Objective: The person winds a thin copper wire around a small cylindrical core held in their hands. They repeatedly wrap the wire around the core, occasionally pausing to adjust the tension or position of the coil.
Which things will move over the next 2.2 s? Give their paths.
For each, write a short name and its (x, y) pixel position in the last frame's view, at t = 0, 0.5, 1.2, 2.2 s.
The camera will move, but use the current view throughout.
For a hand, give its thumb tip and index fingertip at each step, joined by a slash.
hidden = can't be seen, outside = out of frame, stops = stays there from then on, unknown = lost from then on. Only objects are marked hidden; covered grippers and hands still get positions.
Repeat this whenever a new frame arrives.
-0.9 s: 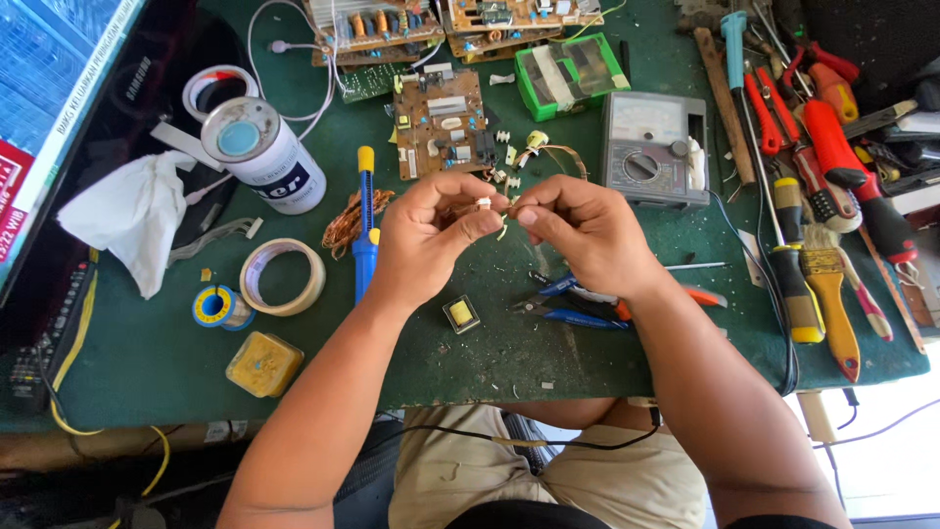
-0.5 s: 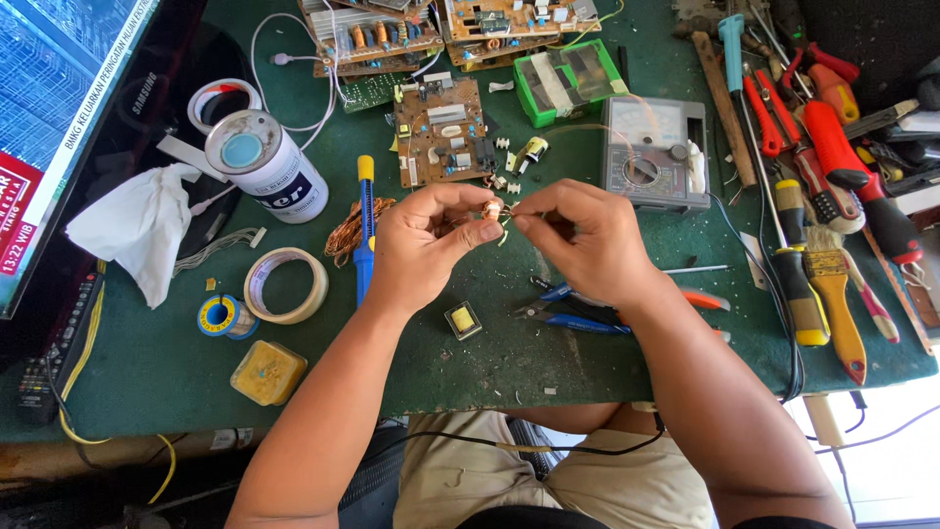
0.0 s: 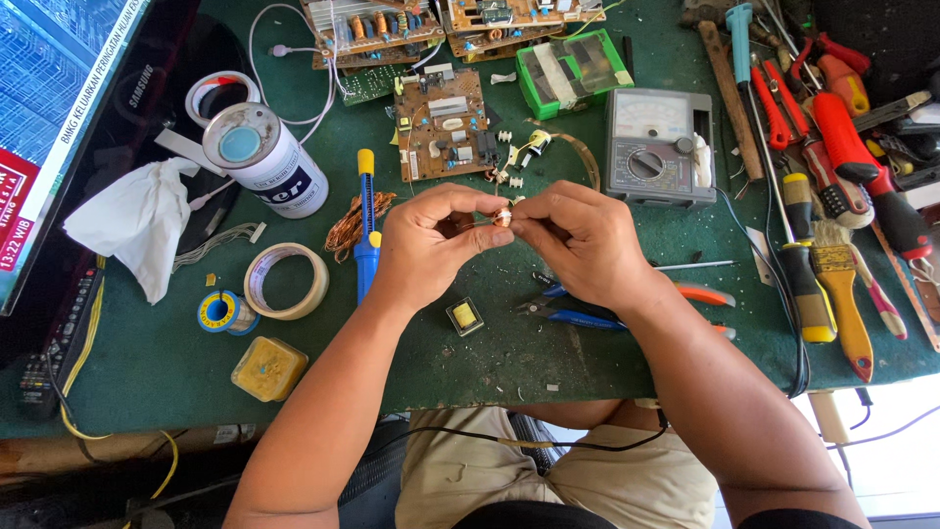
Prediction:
small white core with copper coil: (501, 217) (506, 223) (489, 223) (439, 189)
thin copper wire: (580, 148) (583, 141) hidden (535, 186)
left hand: (514, 227)/(503, 200) (514, 232)/(508, 208) (493, 235)/(496, 214) (445, 198)/(442, 185)
right hand: (516, 219)/(510, 214) (519, 227)/(520, 200) (515, 223)/(519, 223) (712, 145)/(682, 183)

